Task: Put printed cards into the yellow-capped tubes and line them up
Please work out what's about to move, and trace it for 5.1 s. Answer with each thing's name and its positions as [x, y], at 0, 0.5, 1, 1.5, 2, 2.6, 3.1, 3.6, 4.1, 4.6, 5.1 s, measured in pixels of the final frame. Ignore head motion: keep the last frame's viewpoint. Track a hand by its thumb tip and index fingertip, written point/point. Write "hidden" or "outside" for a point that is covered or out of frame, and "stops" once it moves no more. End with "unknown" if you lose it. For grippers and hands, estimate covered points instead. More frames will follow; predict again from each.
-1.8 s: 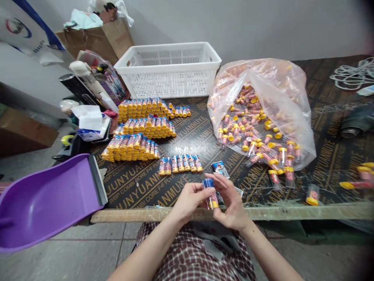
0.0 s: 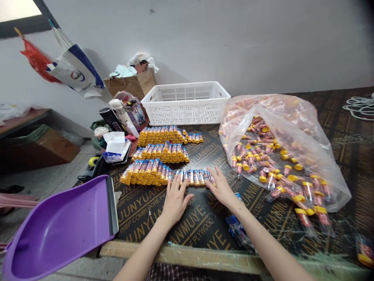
row of labeled yellow-capped tubes: [193, 177] [188, 176] [183, 176] stops
yellow-capped tube: hidden hidden hidden hidden [260, 193] [254, 215] [240, 217] [227, 219] [234, 233] [234, 231] [198, 176]
blue printed sleeve card: hidden hidden hidden hidden [240, 236] [220, 207] [214, 205] [218, 210] [229, 226] [229, 224] [196, 173]
left hand: [191, 195]/[189, 179] [181, 188]/[180, 180] [182, 189]/[183, 181] [221, 214]/[223, 211] [234, 227]/[230, 224] [220, 203]/[214, 202] [208, 196]/[205, 201] [221, 205]/[215, 197] [238, 227]/[233, 224] [239, 227]/[234, 225] [203, 177]/[199, 172]
right hand: [207, 181]/[207, 169] [198, 177]/[200, 166] [190, 154]/[192, 147] [233, 164]/[233, 158] [258, 200]/[249, 189] [260, 227]/[257, 218] [247, 234]/[245, 222] [238, 234]/[230, 219] [238, 247]/[230, 211] [237, 246]/[232, 210] [247, 213]/[249, 192]

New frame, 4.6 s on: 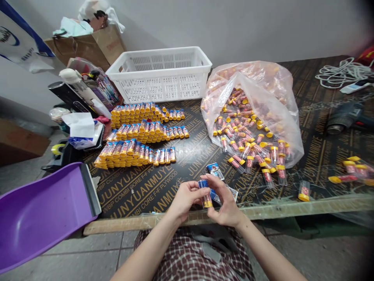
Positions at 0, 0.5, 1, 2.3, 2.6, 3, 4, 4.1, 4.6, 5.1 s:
yellow-capped tube: [206, 194] [177, 152] [178, 155] stops
yellow-capped tube: hidden hidden [234, 163] [216, 178] [214, 180] [203, 185] [210, 195] [210, 195] [209, 193] [195, 170]
blue printed sleeve card: [205, 190] [177, 150] hidden hidden hidden hidden hidden hidden hidden hidden
blue printed sleeve card: hidden hidden [216, 196] [195, 171] [194, 175] [192, 176] [209, 190] [208, 190] [208, 189] [194, 167]
left hand: [212, 191]/[209, 190] [184, 153]/[180, 148] [220, 195]/[210, 190] [195, 168]/[192, 170] [190, 166]/[188, 173] [187, 165]/[187, 173] [218, 195]/[214, 191] [218, 195]/[213, 192] [217, 195]/[212, 191] [202, 170]/[198, 170]
right hand: [211, 206]/[207, 178] [222, 178]/[225, 160] [233, 166]/[231, 157] [225, 189]/[222, 181] [222, 192]/[218, 184] [215, 197]/[209, 188] [215, 206]/[209, 178] [216, 206]/[210, 178] [214, 205]/[211, 176] [216, 192]/[225, 166]

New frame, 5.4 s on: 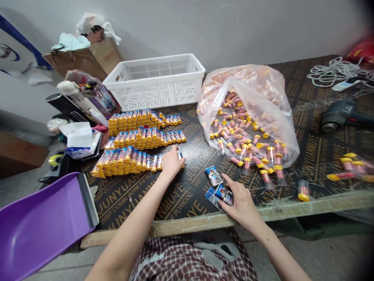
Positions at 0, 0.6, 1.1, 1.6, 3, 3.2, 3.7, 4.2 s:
yellow-capped tube: hidden hidden [250, 163] [237, 181] [205, 197] [206, 201] [207, 201] [202, 195]
blue printed sleeve card: hidden [217, 201] [216, 200] [206, 187] [203, 192] [205, 196] [206, 197] [201, 190]
left hand: [184, 157]/[178, 149] [211, 196]/[206, 197] [209, 193]/[208, 198] [206, 187]/[199, 182] [209, 191]/[207, 191] [213, 198]/[211, 195] [214, 198]/[211, 197] [203, 186]/[205, 189]
right hand: [222, 198]/[223, 175] [228, 198]/[228, 178] [245, 166]/[251, 155] [235, 183]/[237, 178] [214, 207]/[211, 180] [215, 214]/[206, 185] [215, 215]/[207, 185] [211, 204]/[202, 176]

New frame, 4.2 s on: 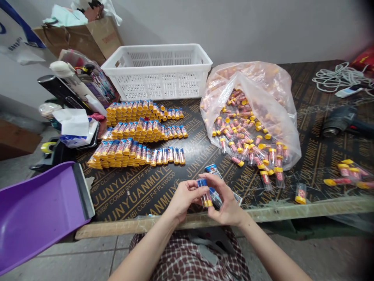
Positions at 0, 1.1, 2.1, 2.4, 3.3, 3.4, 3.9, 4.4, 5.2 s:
yellow-capped tube: [205, 193] [192, 130] [192, 130] [192, 130] [192, 130] [192, 130] [192, 130] [192, 130] hidden
yellow-capped tube: hidden [219, 127] [218, 179] [216, 183] [205, 192] [207, 195] [208, 197] [206, 194] [188, 129]
blue printed sleeve card: hidden [217, 198] [196, 177] [191, 177] [202, 186] [204, 189] [206, 191] [205, 189] hidden
left hand: [207, 184]/[207, 188] [209, 192]/[209, 194] [194, 173]/[192, 174] [186, 170]/[185, 176] [208, 187]/[207, 186] [212, 191]/[211, 190] [215, 196]/[212, 194] [212, 191]/[210, 192] [212, 195]/[209, 195]
right hand: [212, 202]/[207, 174] [216, 134]/[217, 130] [223, 188]/[222, 177] [222, 195]/[221, 186] [212, 200]/[215, 176] [213, 203]/[211, 176] [213, 209]/[207, 179] [213, 207]/[207, 176] [194, 134]/[185, 121]

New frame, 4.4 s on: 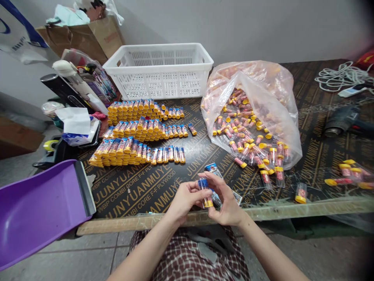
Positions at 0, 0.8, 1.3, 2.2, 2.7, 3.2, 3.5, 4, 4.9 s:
yellow-capped tube: [206, 193] [188, 128] [193, 130] stops
yellow-capped tube: hidden hidden hidden [212, 185] [207, 186] [198, 187] [205, 197] [204, 197] [189, 155]
blue printed sleeve card: hidden [216, 197] [216, 196] [187, 175] [187, 176] [191, 178] [202, 190] [203, 191] hidden
left hand: [211, 190]/[210, 191] [211, 194]/[209, 194] [209, 191]/[210, 194] [187, 170]/[185, 174] [182, 168]/[181, 176] [197, 178]/[193, 173] [208, 189]/[208, 191] [211, 191]/[208, 195] [216, 198]/[207, 189]
right hand: [212, 206]/[207, 175] [195, 134]/[185, 121] [222, 133]/[219, 131] [218, 195]/[215, 185] [214, 198]/[211, 188] [210, 198]/[205, 187] [210, 206]/[207, 177] [210, 208]/[206, 179] [190, 161]/[181, 143]

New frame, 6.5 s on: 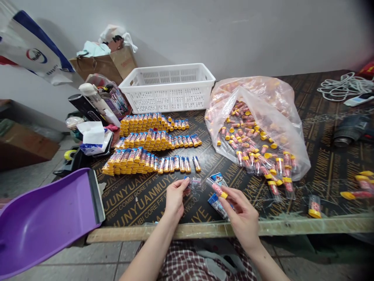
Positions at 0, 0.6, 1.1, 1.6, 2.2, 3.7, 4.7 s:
yellow-capped tube: [217, 188] [204, 197] [201, 200] [206, 205] [183, 195] [169, 190] [169, 190]
yellow-capped tube: hidden hidden hidden hidden hidden [229, 186] [202, 194]
blue printed sleeve card: [192, 182] [190, 186] [200, 195] [205, 200] [182, 191] [169, 188] [169, 188]
blue printed sleeve card: hidden hidden hidden hidden hidden [206, 193] [188, 185]
left hand: [191, 178]/[190, 182] [187, 176]/[190, 184] [205, 193]/[206, 196] [211, 200]/[210, 203] [191, 191]/[184, 191] [206, 191]/[200, 189] [182, 176]/[183, 183]
right hand: [223, 199]/[220, 188] [214, 208]/[209, 198] [211, 208]/[211, 183] [212, 219]/[206, 188] [217, 201]/[222, 174] [236, 191]/[236, 186] [212, 205]/[207, 196]

